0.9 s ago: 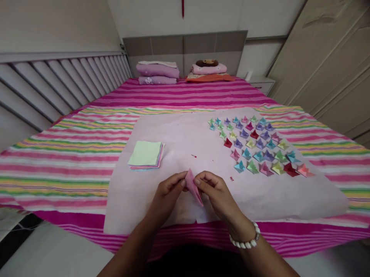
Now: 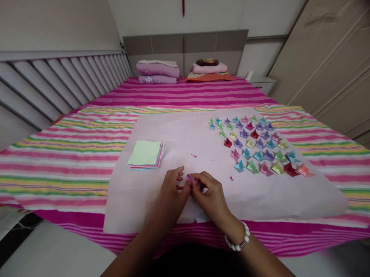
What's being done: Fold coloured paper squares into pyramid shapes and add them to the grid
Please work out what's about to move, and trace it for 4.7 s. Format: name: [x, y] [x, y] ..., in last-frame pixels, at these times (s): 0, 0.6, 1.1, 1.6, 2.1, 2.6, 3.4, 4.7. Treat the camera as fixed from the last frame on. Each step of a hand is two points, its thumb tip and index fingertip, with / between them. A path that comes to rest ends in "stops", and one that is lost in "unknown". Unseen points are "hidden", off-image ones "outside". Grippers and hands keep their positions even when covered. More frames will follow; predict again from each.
left hand: [189, 181]/[185, 169] [183, 182]/[185, 173] [182, 182]/[187, 173] [184, 181]/[190, 177] [191, 185]/[184, 184] [187, 184]/[183, 186] [189, 180]/[187, 181] [192, 188]/[197, 187]
right hand: [193, 182]/[186, 178] [190, 183]/[184, 182] [191, 184]/[185, 185] [194, 182]/[190, 186] [195, 177]/[194, 180] [194, 176]/[193, 176] [193, 176]/[192, 175] [197, 181]/[193, 180]

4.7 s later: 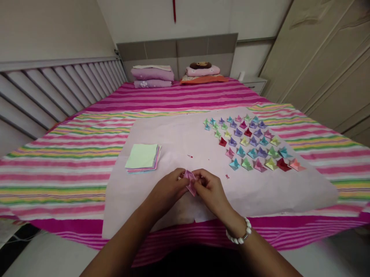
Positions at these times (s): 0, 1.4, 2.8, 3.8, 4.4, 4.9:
pink origami paper: [191, 182] [183, 175] [185, 178] [185, 177] [188, 178] [187, 182]
left hand: [188, 188]/[193, 186] [187, 180]/[185, 164] [184, 182]/[188, 179] [189, 181]/[188, 167] [191, 177]/[193, 172] [185, 169]/[184, 183]
right hand: [193, 180]/[189, 180] [190, 180]/[185, 170] [191, 188]/[186, 165] [186, 186]/[184, 174] [186, 183]/[187, 187] [182, 186]/[181, 196]

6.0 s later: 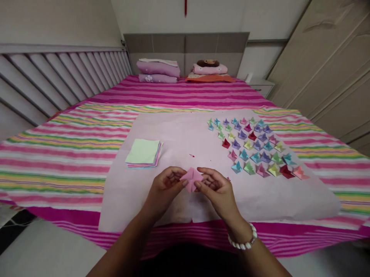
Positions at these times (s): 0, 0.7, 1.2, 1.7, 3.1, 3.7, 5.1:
left hand: [188, 181]/[186, 174] [188, 185]/[190, 183] [190, 184]/[188, 181] [187, 183]/[188, 181] [190, 183]/[189, 185] [188, 182]/[188, 174] [191, 181]/[186, 171]
right hand: [196, 182]/[198, 170] [196, 185]/[194, 183] [194, 183]/[194, 186] [196, 181]/[198, 160] [191, 183]/[193, 188] [193, 178]/[194, 181] [194, 180]/[193, 182]

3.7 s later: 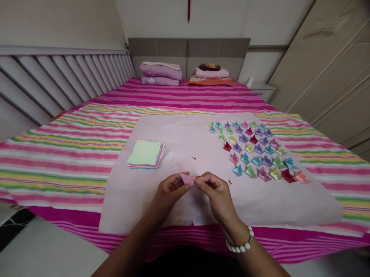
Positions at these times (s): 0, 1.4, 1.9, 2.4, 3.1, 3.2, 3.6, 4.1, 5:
left hand: [191, 184]/[191, 176] [193, 183]/[188, 173] [188, 182]/[191, 178] [191, 181]/[193, 180] [190, 176]/[187, 188] [189, 176]/[185, 189] [190, 180]/[187, 167] [192, 183]/[189, 183] [196, 185]/[191, 185]
right hand: [195, 180]/[196, 183] [196, 182]/[195, 184] [196, 182]/[193, 178] [195, 176]/[196, 187] [186, 187]/[190, 197] [185, 186]/[189, 198] [191, 183]/[194, 194] [193, 188]/[196, 182] [196, 185]/[196, 184]

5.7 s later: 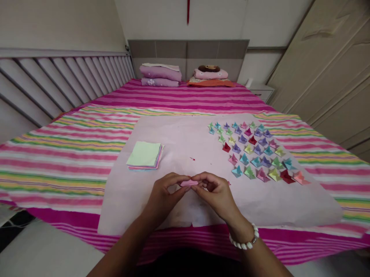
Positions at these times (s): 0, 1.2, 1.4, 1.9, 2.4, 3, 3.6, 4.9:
pink origami paper: [190, 183] [190, 188] [191, 192] [189, 188] [193, 185] [189, 171] stops
left hand: [190, 186]/[192, 179] [190, 185]/[187, 192] [191, 187]/[188, 200] [188, 182]/[188, 197] [188, 185]/[191, 185] [188, 171]/[190, 173] stops
right hand: [191, 185]/[192, 180] [191, 186]/[191, 194] [192, 186]/[192, 196] [192, 183]/[200, 192] [194, 178]/[199, 188] [192, 172]/[190, 169] [191, 171]/[189, 173] [193, 171]/[191, 173]

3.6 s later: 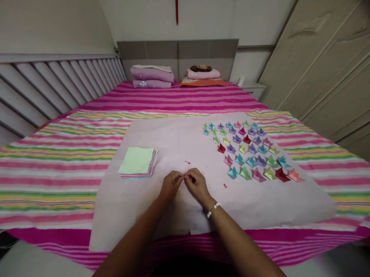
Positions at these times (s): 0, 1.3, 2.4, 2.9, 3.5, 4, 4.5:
pink origami paper: [183, 176] [186, 176] [186, 177] [186, 176] [188, 168] [207, 140] [207, 139]
left hand: [182, 177]/[185, 178] [183, 178]/[184, 178] [180, 179]/[186, 176] [181, 176]/[183, 176] [175, 169]/[176, 166] [171, 174]/[174, 169] [170, 174]/[174, 170]
right hand: [186, 176]/[184, 178] [188, 176]/[187, 179] [193, 177]/[188, 179] [191, 177]/[187, 177] [196, 172]/[193, 174] [207, 139]/[210, 137] [208, 141]/[206, 141]

